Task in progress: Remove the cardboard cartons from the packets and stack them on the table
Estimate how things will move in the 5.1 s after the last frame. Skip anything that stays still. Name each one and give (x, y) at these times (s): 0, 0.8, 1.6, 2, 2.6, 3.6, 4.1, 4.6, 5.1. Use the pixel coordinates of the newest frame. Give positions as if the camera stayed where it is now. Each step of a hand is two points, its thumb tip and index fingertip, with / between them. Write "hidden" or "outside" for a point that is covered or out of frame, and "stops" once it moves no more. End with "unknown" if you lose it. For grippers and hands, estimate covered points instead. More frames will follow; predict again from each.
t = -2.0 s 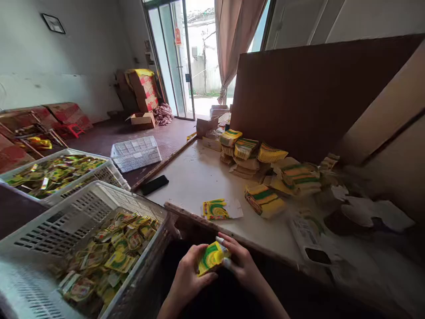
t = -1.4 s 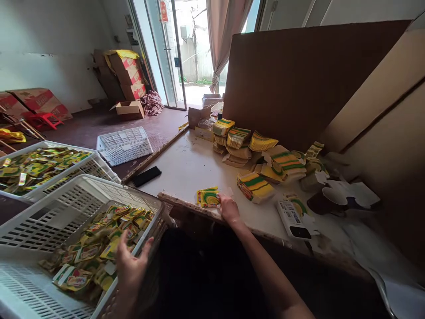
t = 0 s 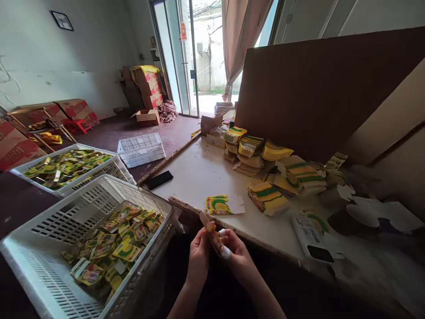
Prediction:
yellow and green cardboard carton: (212, 234) (206, 241) (218, 255) (219, 261) (212, 254) hidden hidden hidden hidden
yellow and green cardboard carton: (220, 205) (220, 205) (220, 205) (220, 205) (220, 205) (218, 204) (215, 204) (186, 242) (210, 238)
left hand: (204, 231)/(212, 226) (201, 234)/(203, 232) (219, 277)/(217, 242) (221, 276)/(219, 252) (215, 270)/(213, 249) (150, 236)/(122, 228) (202, 252)/(198, 232) (177, 229)/(191, 230) (206, 235)/(206, 235)
right hand: (217, 247)/(215, 239) (214, 249)/(210, 246) (225, 246)/(218, 232) (218, 249)/(209, 240) (219, 256)/(213, 246) (229, 212)/(224, 204) (225, 218)/(226, 212) (199, 272)/(200, 254) (212, 246)/(212, 246)

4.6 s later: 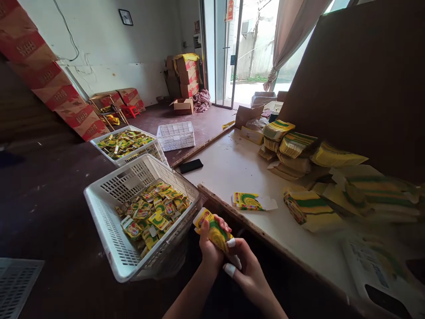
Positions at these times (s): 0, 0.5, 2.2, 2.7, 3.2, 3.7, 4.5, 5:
yellow and green cardboard carton: (216, 232) (240, 236) (237, 249) (245, 262) (238, 252) (244, 257) hidden hidden
yellow and green cardboard carton: (249, 201) (249, 201) (249, 201) (249, 201) (249, 201) (249, 201) (247, 202) (222, 222)
left hand: (207, 217)/(219, 222) (235, 231)/(234, 230) unknown
right hand: (224, 264)/(225, 247) (240, 244)/(237, 243) (244, 256)/(244, 239) (243, 250)/(233, 236) (244, 255)/(235, 242) (246, 267)/(242, 261) (258, 211)/(253, 201) (237, 236)/(242, 228)

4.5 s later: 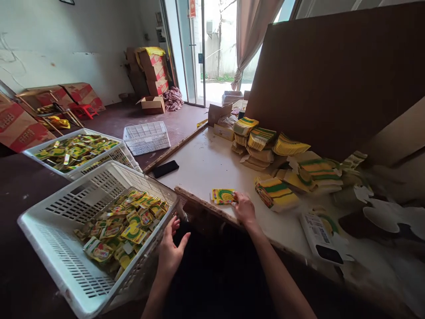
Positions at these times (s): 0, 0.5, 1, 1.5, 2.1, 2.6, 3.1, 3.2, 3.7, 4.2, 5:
yellow and green cardboard carton: (224, 196) (201, 220) (198, 227) (208, 233) (216, 229) (214, 230) (212, 238) (211, 240) (208, 244) (212, 244) (212, 250)
left hand: (186, 230)/(176, 217) (200, 225)/(204, 212) (182, 225)/(196, 214) (201, 223)/(203, 221) (208, 229)/(214, 225) (210, 226)/(217, 229) (206, 228)/(209, 228) (205, 229)/(206, 231) (199, 229)/(200, 235) (198, 229)/(198, 221) (201, 238)/(193, 226)
right hand: (235, 202)/(230, 194) (217, 231)/(220, 222) (206, 247)/(208, 235) (214, 243)/(212, 240) (220, 241)/(217, 237) (221, 243)/(219, 242) (219, 248)/(218, 251) (218, 250)/(217, 253) (217, 253)/(216, 257) (220, 253)/(217, 253) (228, 255)/(226, 243)

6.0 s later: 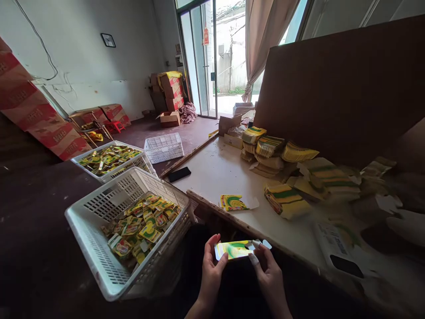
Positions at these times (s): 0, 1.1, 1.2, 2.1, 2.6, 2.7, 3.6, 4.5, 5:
yellow and green cardboard carton: (234, 249) (229, 252) (231, 253) (273, 234) (261, 233) (256, 233) (242, 229) (221, 199) (210, 201)
left hand: (225, 251)/(218, 236) (194, 238)/(197, 233) (195, 235)/(194, 232) outside/(254, 302) outside/(257, 303) outside/(256, 305) (210, 252)/(213, 240) (216, 213)/(219, 194) (211, 216)/(213, 201)
right hand: (251, 253)/(251, 245) (244, 254)/(242, 249) (244, 254)/(242, 249) (294, 246)/(292, 239) (281, 243)/(279, 237) (277, 243)/(275, 236) (259, 231)/(259, 227) (229, 204)/(238, 191) (210, 197)/(206, 193)

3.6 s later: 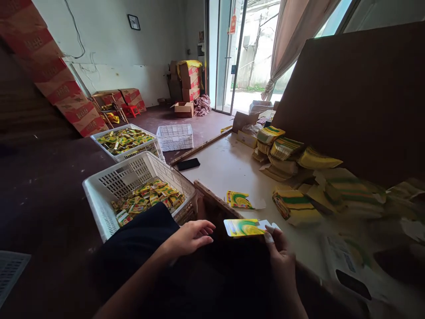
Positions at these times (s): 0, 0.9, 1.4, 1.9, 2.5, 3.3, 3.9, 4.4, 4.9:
yellow and green cardboard carton: (246, 228) (228, 195) (217, 195) (212, 202) (214, 205) (214, 205) (215, 209) (212, 206) (215, 198)
left hand: (212, 242)/(216, 233) (221, 207)/(227, 189) (216, 209)/(220, 196) (215, 210)/(217, 193) (212, 214)/(219, 194) (209, 215)/(218, 195) (211, 217)/(219, 197) (210, 214)/(215, 193) (210, 196)/(210, 190)
right hand: (264, 232)/(263, 228) (236, 200)/(247, 189) (218, 191)/(213, 187) (212, 203)/(209, 192) (213, 208)/(207, 206) (211, 213)/(211, 203) (213, 215)/(214, 199) (213, 210)/(216, 195) (219, 208)/(225, 195)

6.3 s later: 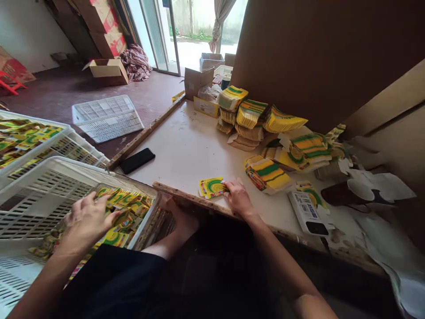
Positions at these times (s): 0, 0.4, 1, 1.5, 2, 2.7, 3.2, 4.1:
yellow and green cardboard carton: (214, 187) (205, 174) (205, 189) (199, 194) (207, 192) (217, 203) (223, 210) (216, 203)
left hand: (122, 206)/(113, 202) (170, 226)/(176, 216) (195, 183)/(208, 179) (182, 197)/(198, 186) (182, 192)/(185, 178) (226, 216)/(215, 191) (226, 223)/(224, 198) (218, 219)/(210, 194)
right hand: (229, 192)/(220, 184) (217, 185)/(215, 175) (211, 205)/(216, 194) (209, 204)/(211, 197) (223, 195)/(222, 195) (224, 199)/(216, 188) (219, 210)/(213, 197) (226, 206)/(218, 192)

